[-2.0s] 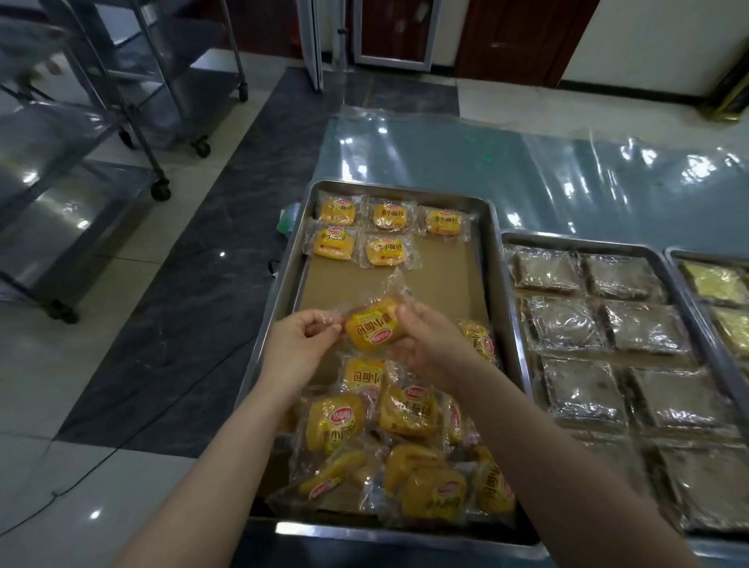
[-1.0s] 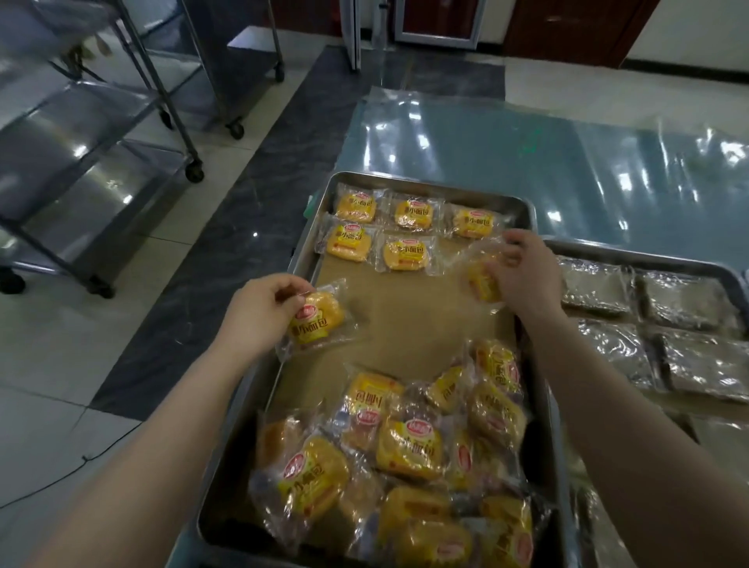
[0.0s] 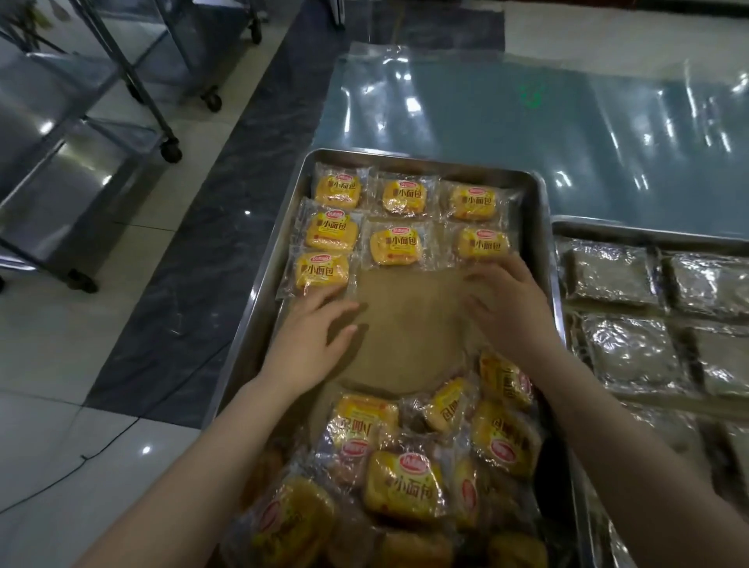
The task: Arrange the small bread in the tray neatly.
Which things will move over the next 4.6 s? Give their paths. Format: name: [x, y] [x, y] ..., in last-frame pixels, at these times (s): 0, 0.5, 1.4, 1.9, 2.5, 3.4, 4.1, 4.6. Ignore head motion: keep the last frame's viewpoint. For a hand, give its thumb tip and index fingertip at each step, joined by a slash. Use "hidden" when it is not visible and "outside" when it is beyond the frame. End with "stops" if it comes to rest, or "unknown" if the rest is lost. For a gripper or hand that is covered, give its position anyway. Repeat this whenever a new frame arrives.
wrapped yellow bread: [506, 378] [477, 363] [396, 290] stops
wrapped yellow bread: [359, 427] [338, 409] [307, 389] [308, 387] [372, 357] [474, 309] stops
wrapped yellow bread: [290, 519] [290, 519] [290, 519] [290, 519] [290, 519] [290, 519] [290, 519] [298, 534]
wrapped yellow bread: [405, 483] [405, 483] [405, 483] [405, 483] [405, 483] [405, 483] [405, 483] [404, 456]
left hand: [357, 325]/[362, 298] [315, 394]/[307, 403] [279, 392]/[281, 392] [274, 385]/[281, 382] [341, 384]/[338, 377] [330, 401]/[304, 351] [288, 441]/[305, 420] [298, 515]/[289, 500]
right hand: [465, 294]/[463, 271] [473, 377]/[458, 336] [398, 337]/[391, 283] [412, 336]/[417, 301] [389, 379]/[391, 371] [456, 329]/[473, 297] [444, 351]/[445, 340] [402, 455]/[408, 434]

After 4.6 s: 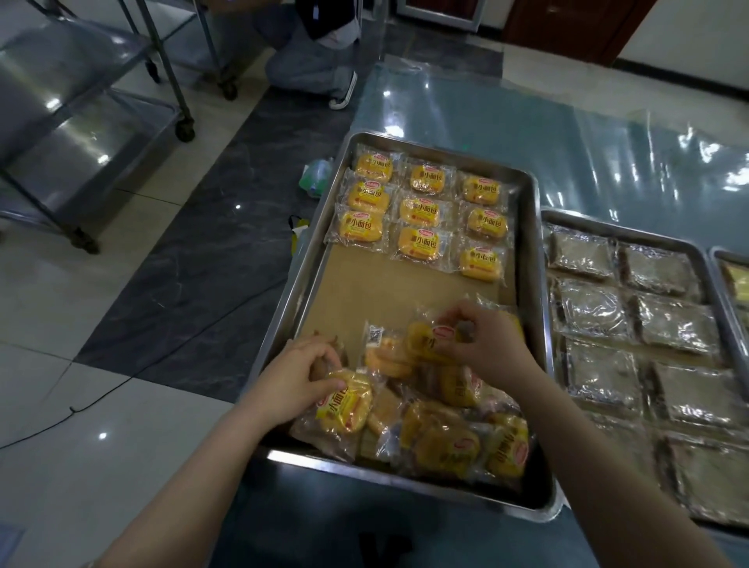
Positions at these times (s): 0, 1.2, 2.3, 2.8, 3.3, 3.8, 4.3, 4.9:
wrapped yellow bread: [344, 402] [350, 268] stops
wrapped yellow bread: [433, 341] [405, 287] [417, 286] stops
wrapped yellow bread: hidden [314, 382] [326, 385] [318, 333] [342, 339] [371, 331] [386, 306] [338, 326]
wrapped yellow bread: [386, 355] [386, 355] [401, 344] [394, 339] [391, 362] [391, 362] [391, 362] [391, 340]
left hand: [346, 386]/[342, 372] [381, 306]/[371, 255] [342, 422]/[335, 329] [319, 332]/[322, 319] [316, 306]/[333, 317] [323, 312]/[341, 331] [356, 360]/[361, 354] [339, 343]/[336, 332]
right hand: [430, 344]/[438, 324] [391, 313]/[402, 258] [406, 351]/[410, 334] [401, 337]/[408, 307] [358, 339]/[361, 319] [388, 315]/[383, 314] [395, 307]/[401, 303] [399, 347]/[381, 330]

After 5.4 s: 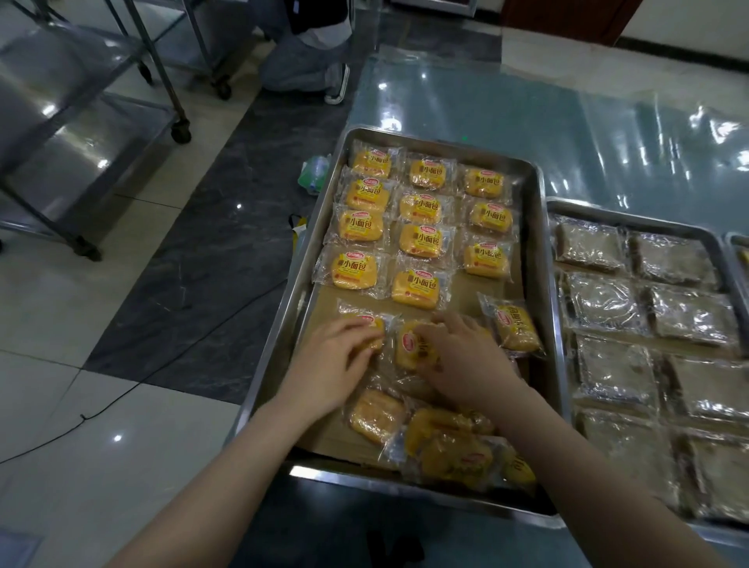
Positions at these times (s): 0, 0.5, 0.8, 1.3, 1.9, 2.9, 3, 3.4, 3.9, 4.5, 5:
wrapped yellow bread: [363, 329] [339, 316] [340, 312] stops
wrapped yellow bread: [414, 345] [401, 351] [408, 331] [416, 322] stops
wrapped yellow bread: [377, 415] [377, 415] [377, 415] [369, 417] [319, 397] [328, 411] [324, 410] [328, 396] [335, 359] stops
wrapped yellow bread: hidden hidden hidden hidden [433, 370] [398, 375] [399, 369] [399, 370] [429, 345] [417, 389] [418, 356]
left hand: [374, 348]/[385, 325] [368, 369]/[372, 318] [367, 368]/[372, 317] [366, 388]/[352, 368] [282, 387]/[296, 387] [347, 427]/[342, 374] [348, 429]/[339, 378] [343, 431]/[332, 376] [361, 401]/[342, 340] [392, 377]/[389, 360] [392, 399]/[395, 398]
right hand: [416, 363]/[409, 326] [384, 364]/[391, 322] [389, 343]/[398, 313] [403, 356]/[393, 331] [439, 365]/[437, 368] [410, 391]/[407, 364] [407, 373]/[406, 364] [398, 383]/[402, 327] [433, 355]/[453, 304] [425, 373]/[423, 341] [434, 356]/[419, 338]

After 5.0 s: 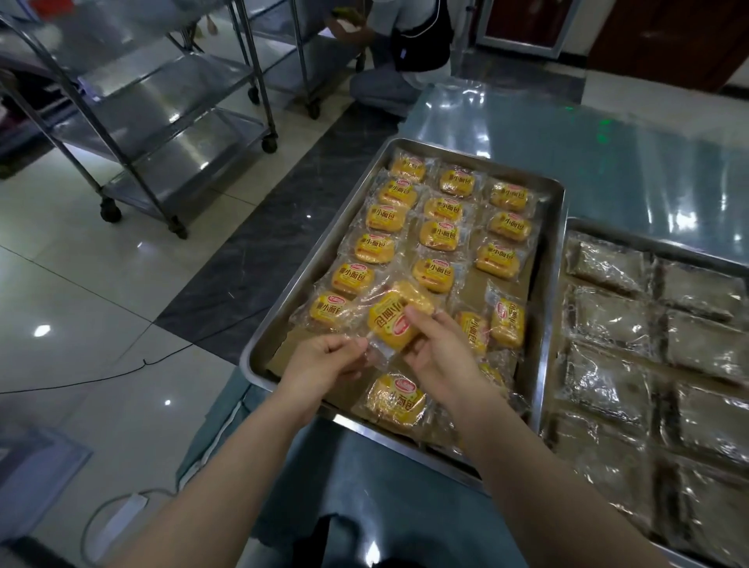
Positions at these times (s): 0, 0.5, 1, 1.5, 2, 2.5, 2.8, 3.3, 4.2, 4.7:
wrapped yellow bread: [398, 316] [375, 335] [393, 334] stops
wrapped yellow bread: [507, 322] [507, 322] [507, 322] [497, 307] [486, 303] [490, 302] [481, 299] [492, 285] stops
wrapped yellow bread: [470, 331] [470, 331] [463, 327] [471, 329] [471, 329] [471, 329] [471, 329] [471, 329] [476, 315] [479, 323]
left hand: [365, 343]/[371, 348] [331, 344]/[343, 336] [365, 361]/[356, 316] [371, 345]/[360, 299] [421, 317]/[421, 274] [430, 340]/[435, 301] [435, 319]/[436, 282] [466, 306]/[462, 270] [422, 355]/[421, 313] [420, 363]/[418, 319]
right hand: [405, 311]/[403, 302] [380, 332]/[378, 308] [449, 332]/[450, 323] [486, 305]/[497, 302] [493, 282]/[496, 286] [485, 305]/[489, 279] [483, 301]/[479, 276] [467, 310]/[469, 270] [470, 330]/[480, 301] [457, 344]/[452, 309]

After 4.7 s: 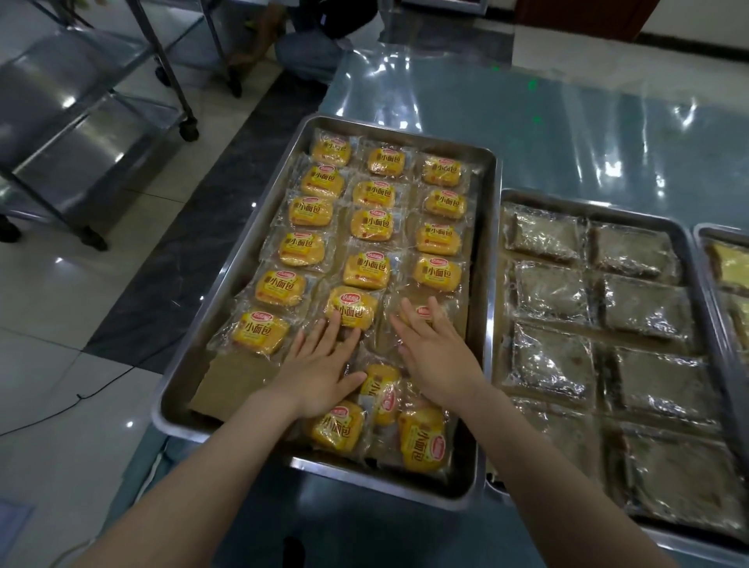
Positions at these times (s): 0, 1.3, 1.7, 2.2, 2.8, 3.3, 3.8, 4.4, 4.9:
wrapped yellow bread: [308, 369] [308, 369] [308, 369] [306, 362] [294, 375] [327, 341] [332, 339] [328, 343] [332, 350]
wrapped yellow bread: [421, 319] [419, 340] [408, 350] [425, 321] stops
wrapped yellow bread: [337, 425] [277, 388] [267, 391] [256, 394] [237, 389] hidden hidden hidden hidden
wrapped yellow bread: [380, 392] [380, 392] [380, 392] [380, 392] [349, 395] [322, 398] [312, 416] stops
left hand: [364, 372]/[357, 323] [254, 380]/[259, 367] [239, 361]/[251, 372] [215, 365]/[230, 363] [209, 358]/[208, 354] [289, 361]/[282, 314] stops
right hand: [401, 344]/[392, 307] [415, 343]/[433, 314] [403, 333]/[416, 300] [284, 372]/[291, 369] [261, 337]/[282, 313] [304, 407]/[314, 348] [294, 425]/[286, 374] [313, 365]/[305, 320] [305, 377]/[316, 326]

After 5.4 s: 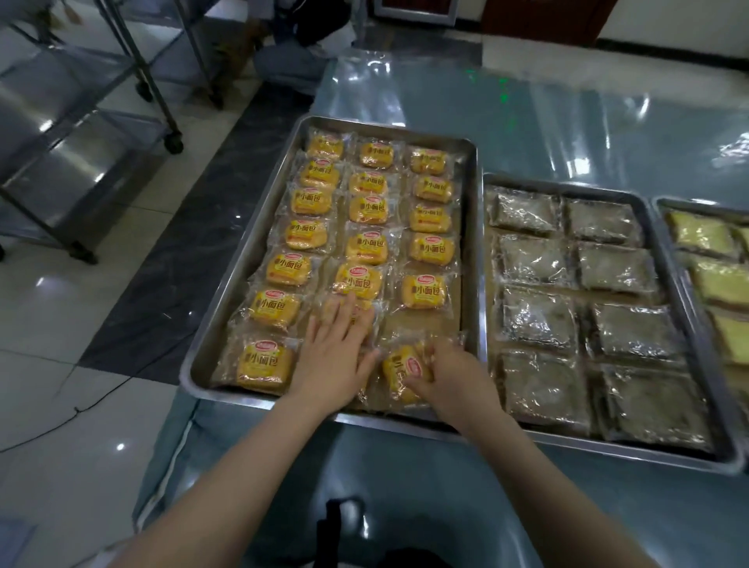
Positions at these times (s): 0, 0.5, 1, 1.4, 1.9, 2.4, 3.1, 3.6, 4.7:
wrapped yellow bread: [405, 372] [430, 338] [428, 327] [422, 328] [433, 310] [421, 328] [422, 332] hidden [425, 343]
wrapped yellow bread: [427, 370] [419, 379] [412, 388] stops
left hand: [379, 347]/[371, 300] [383, 356]/[377, 313] [371, 352]/[374, 312] [376, 353]/[375, 311] [372, 355]/[365, 308] [371, 349]/[369, 307] [372, 353]/[371, 310] [365, 342]/[352, 302] [395, 226]/[384, 208]
right hand: [403, 374]/[425, 351] [443, 334]/[439, 311] [394, 391]/[388, 341] [415, 335]/[416, 308] [434, 324]/[463, 268] [408, 336]/[414, 292] [388, 348]/[397, 302] [390, 313]/[403, 280] [407, 221]/[418, 198]

